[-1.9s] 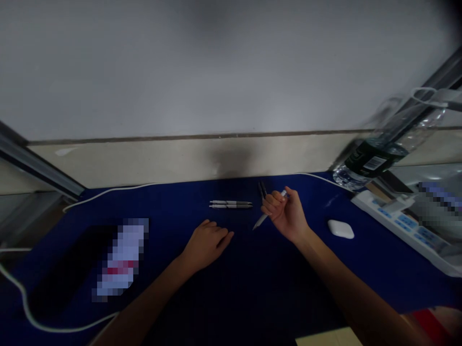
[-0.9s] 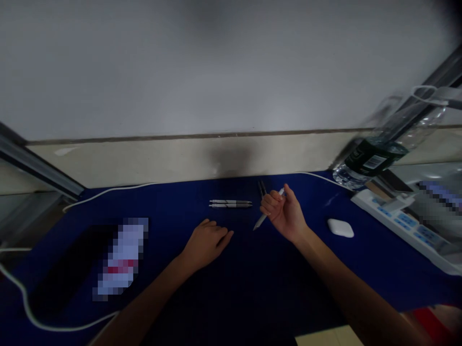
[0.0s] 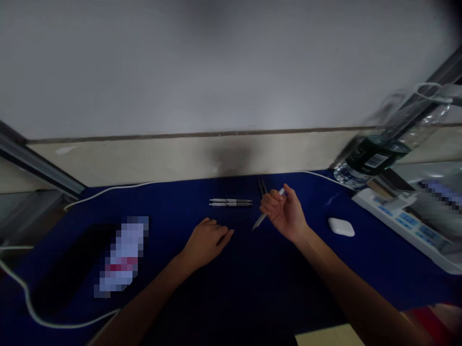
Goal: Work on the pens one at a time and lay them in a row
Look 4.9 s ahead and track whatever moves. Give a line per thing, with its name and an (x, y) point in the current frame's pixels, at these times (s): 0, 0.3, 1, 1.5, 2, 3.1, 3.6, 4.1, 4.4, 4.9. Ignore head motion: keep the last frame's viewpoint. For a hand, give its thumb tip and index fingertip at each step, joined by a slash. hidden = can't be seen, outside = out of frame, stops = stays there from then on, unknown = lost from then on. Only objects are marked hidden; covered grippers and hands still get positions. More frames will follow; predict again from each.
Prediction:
white pen with grey grip: (269, 210) (268, 211) (268, 211) (272, 210) (266, 218) (276, 188) (271, 191) stops
right hand: (280, 180)/(285, 201) (279, 181)/(285, 201) (278, 180)/(284, 202) (277, 177)/(279, 198) (266, 187)/(262, 201) (280, 194)/(279, 195) (276, 197)/(277, 200) (275, 199)/(275, 202) (274, 197)/(273, 201) (257, 203)/(252, 197)

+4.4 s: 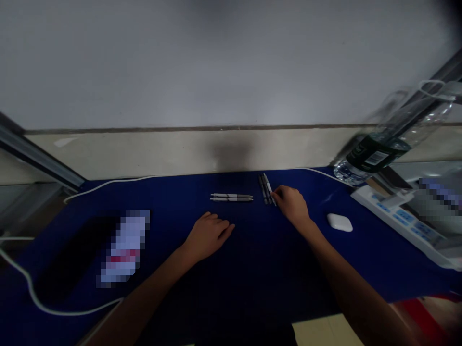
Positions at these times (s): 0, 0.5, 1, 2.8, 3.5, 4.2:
white pen with grey grip: (231, 199) (231, 199) (230, 211) (231, 218) (232, 215) (231, 210)
left hand: (232, 224)/(223, 236) (232, 225)/(223, 235) (232, 222)/(224, 235) (223, 220)/(227, 220) (213, 216)/(230, 211) (226, 212)/(227, 208)
right hand: (274, 193)/(273, 197) (257, 198)/(252, 192) (249, 208)/(244, 203) (238, 220)/(228, 224) (243, 219)/(235, 225) (240, 209)/(238, 215)

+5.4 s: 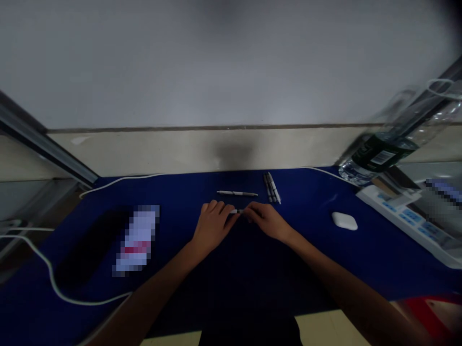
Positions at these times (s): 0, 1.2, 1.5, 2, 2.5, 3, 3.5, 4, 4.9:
white pen with grey grip: (235, 211) (219, 206) (219, 205) (224, 211) stops
left hand: (236, 212)/(233, 212) (227, 203)/(223, 213) (227, 201)/(223, 211) (234, 208)/(228, 215) (229, 209)/(229, 210) stops
right hand: (244, 209)/(248, 220) (262, 194)/(261, 196) (253, 199)/(252, 201) (245, 206)/(249, 220) (248, 205)/(249, 210) (250, 203)/(253, 214) (251, 203)/(252, 210) (250, 203)/(251, 208) (253, 198)/(260, 221)

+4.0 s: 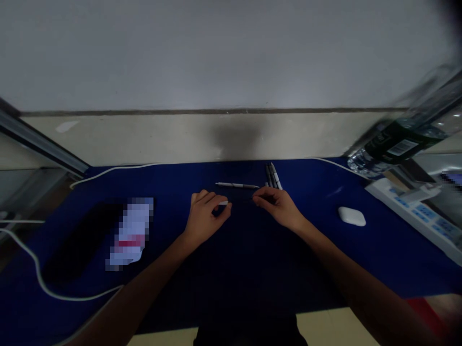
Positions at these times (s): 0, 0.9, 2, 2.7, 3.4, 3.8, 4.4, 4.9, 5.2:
right hand: (250, 196)/(251, 202) (254, 191)/(261, 216) (253, 192)/(259, 212) (252, 193)/(255, 206) (251, 195)/(254, 205) (251, 196)/(253, 201) (254, 194)/(258, 207) (254, 191)/(260, 211) (244, 206)/(247, 214)

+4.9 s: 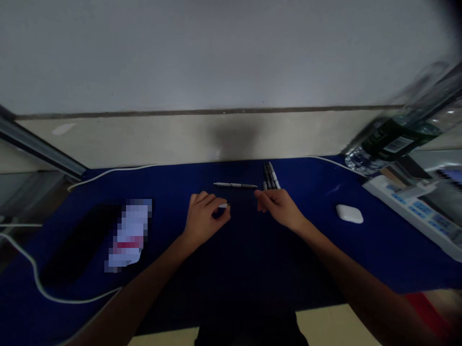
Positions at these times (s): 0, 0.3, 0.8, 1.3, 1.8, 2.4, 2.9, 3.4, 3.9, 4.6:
white pen with grey grip: (223, 206) (228, 207) (224, 204) (224, 205) (217, 199) (218, 199) (219, 200) (230, 205) stops
grey pen grip section: (265, 185) (265, 185) (266, 191) (259, 189) (253, 185) (248, 192) (244, 195) (241, 205) stops
thin pen refill: (245, 200) (240, 208) (239, 204) (241, 205) (233, 195) (232, 195) hidden hidden hidden hidden
right hand: (252, 190)/(258, 210) (242, 206)/(245, 214) (265, 185)/(261, 188) (257, 195)/(265, 200) (253, 189)/(261, 190) (254, 191)/(257, 188) (250, 196)/(252, 194) (244, 198)/(249, 213) (241, 207)/(244, 205) (241, 206)/(244, 208)

